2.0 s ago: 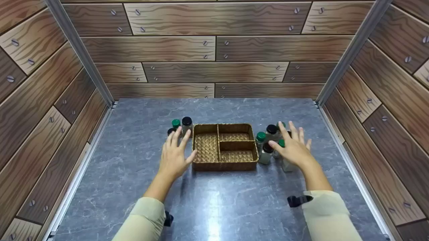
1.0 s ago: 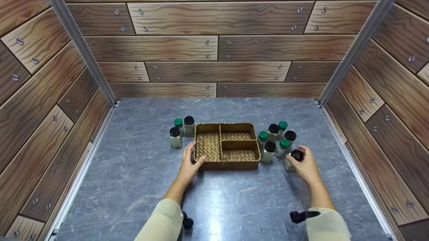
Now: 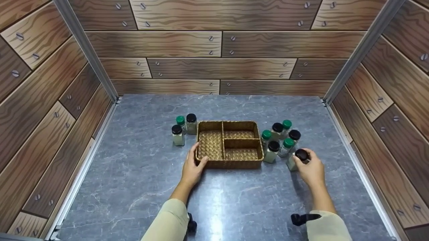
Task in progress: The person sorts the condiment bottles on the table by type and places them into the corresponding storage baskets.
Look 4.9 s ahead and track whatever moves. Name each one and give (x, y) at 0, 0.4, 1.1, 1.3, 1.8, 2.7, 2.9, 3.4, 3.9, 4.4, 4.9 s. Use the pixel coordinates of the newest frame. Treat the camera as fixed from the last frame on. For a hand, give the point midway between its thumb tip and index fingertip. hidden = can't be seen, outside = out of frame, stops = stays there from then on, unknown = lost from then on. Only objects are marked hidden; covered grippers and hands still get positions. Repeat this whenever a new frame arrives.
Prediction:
black-capped spice bottle: (296, 160) (296, 160) (300, 157) (301, 154) (303, 147) (285, 137) (279, 133) (264, 125) (255, 123) (251, 126) (250, 128)
right hand: (303, 155) (302, 155) (307, 152) (308, 149) (308, 140) (290, 129) (282, 126) (267, 120) (258, 119) (252, 122) (254, 124)

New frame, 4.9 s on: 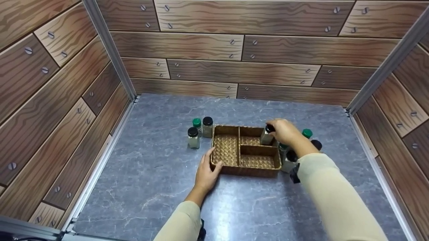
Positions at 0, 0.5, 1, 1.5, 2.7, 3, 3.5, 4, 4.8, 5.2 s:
right hand: (272, 131) (270, 131) (271, 133) (270, 133) (283, 137) (290, 141) (295, 148) (309, 152) stops

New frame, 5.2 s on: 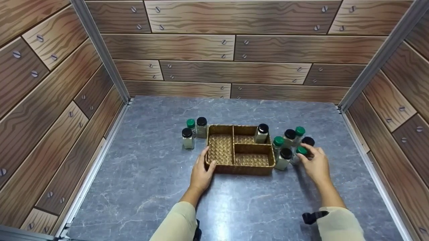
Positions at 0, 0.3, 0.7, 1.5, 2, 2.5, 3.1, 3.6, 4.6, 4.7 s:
green-capped spice bottle: (300, 155) (299, 156) (300, 156) (306, 159) (310, 152) (304, 141) (282, 132) (257, 131) (228, 130) (229, 129)
right hand: (303, 151) (304, 151) (304, 152) (313, 154) (317, 146) (312, 134) (288, 125) (263, 124) (232, 125) (233, 125)

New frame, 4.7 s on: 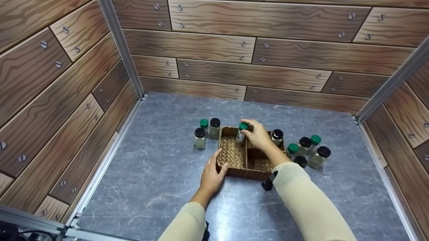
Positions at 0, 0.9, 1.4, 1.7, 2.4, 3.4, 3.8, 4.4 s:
right hand: (247, 129) (245, 132) (245, 132) (244, 132) (251, 136) (276, 159) (292, 167) (321, 162)

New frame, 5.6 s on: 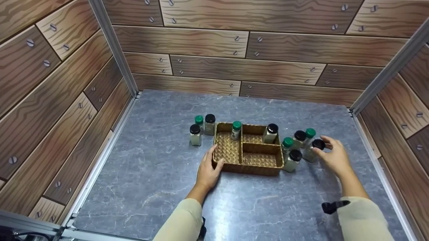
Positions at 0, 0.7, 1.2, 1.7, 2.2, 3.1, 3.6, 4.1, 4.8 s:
black-capped spice bottle: (314, 150) (315, 151) (315, 151) (315, 153) (322, 144) (290, 141) (278, 147) (276, 149) (274, 153)
right hand: (319, 145) (317, 146) (318, 147) (319, 149) (324, 138) (293, 136) (281, 144) (279, 147) (277, 150)

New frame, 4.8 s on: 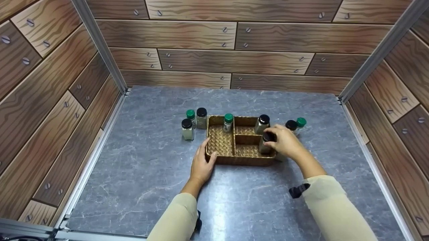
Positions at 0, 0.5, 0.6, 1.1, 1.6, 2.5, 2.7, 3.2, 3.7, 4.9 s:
right hand: (269, 140) (268, 140) (268, 140) (270, 140) (283, 139) (289, 144) (288, 144) (288, 145) (288, 145) (294, 144)

